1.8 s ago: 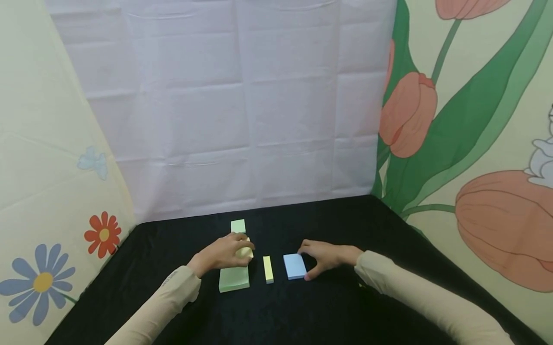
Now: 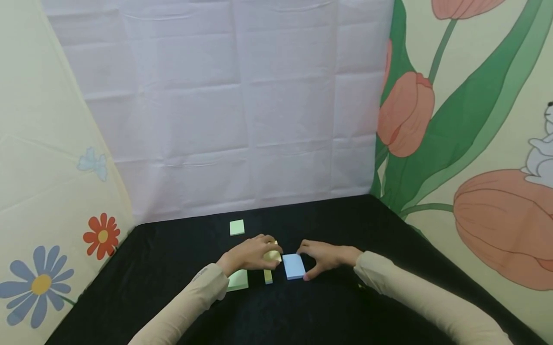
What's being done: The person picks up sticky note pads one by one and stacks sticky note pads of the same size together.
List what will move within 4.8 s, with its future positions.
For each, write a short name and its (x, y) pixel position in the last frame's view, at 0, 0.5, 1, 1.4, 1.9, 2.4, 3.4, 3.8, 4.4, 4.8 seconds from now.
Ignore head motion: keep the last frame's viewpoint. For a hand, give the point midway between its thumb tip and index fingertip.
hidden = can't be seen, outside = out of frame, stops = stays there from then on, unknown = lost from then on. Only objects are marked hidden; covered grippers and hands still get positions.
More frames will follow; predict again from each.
medium yellow sticky note pad: (274, 255) (278, 258) (283, 259) (288, 260) (294, 262) stops
left hand: (292, 258) (297, 261) (302, 263) (307, 264) (312, 265) (312, 266) (311, 270) stops

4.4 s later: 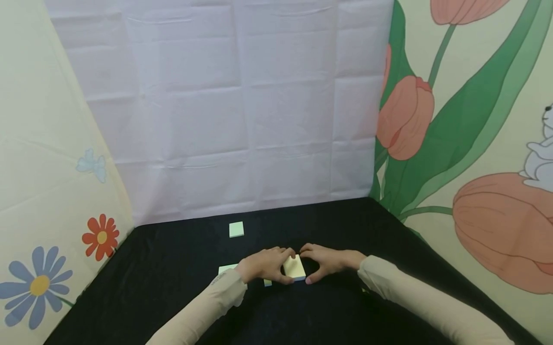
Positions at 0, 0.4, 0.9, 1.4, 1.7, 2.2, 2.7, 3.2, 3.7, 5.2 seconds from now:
left hand: (306, 270) (307, 271) (307, 270) (306, 268) (305, 266) (302, 260) (296, 255) (287, 251) (275, 247) (256, 238)

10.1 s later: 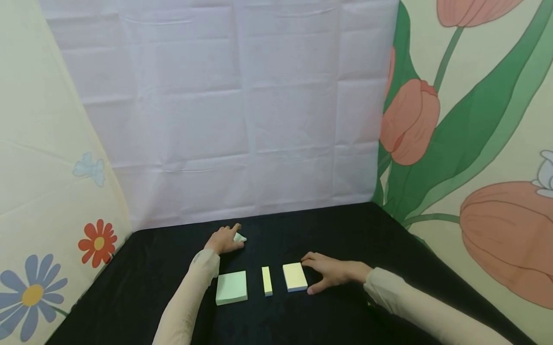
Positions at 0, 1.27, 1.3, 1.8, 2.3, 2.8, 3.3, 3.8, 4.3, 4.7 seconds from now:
small green sticky note pad: (239, 238) (237, 237) (237, 237) (239, 241) (241, 243) (241, 244) (244, 244) (244, 247) (248, 247) (252, 250)
left hand: (254, 236) (252, 239) (252, 239) (254, 240) (256, 242) (256, 244) (258, 243) (258, 246) (262, 248) (267, 251)

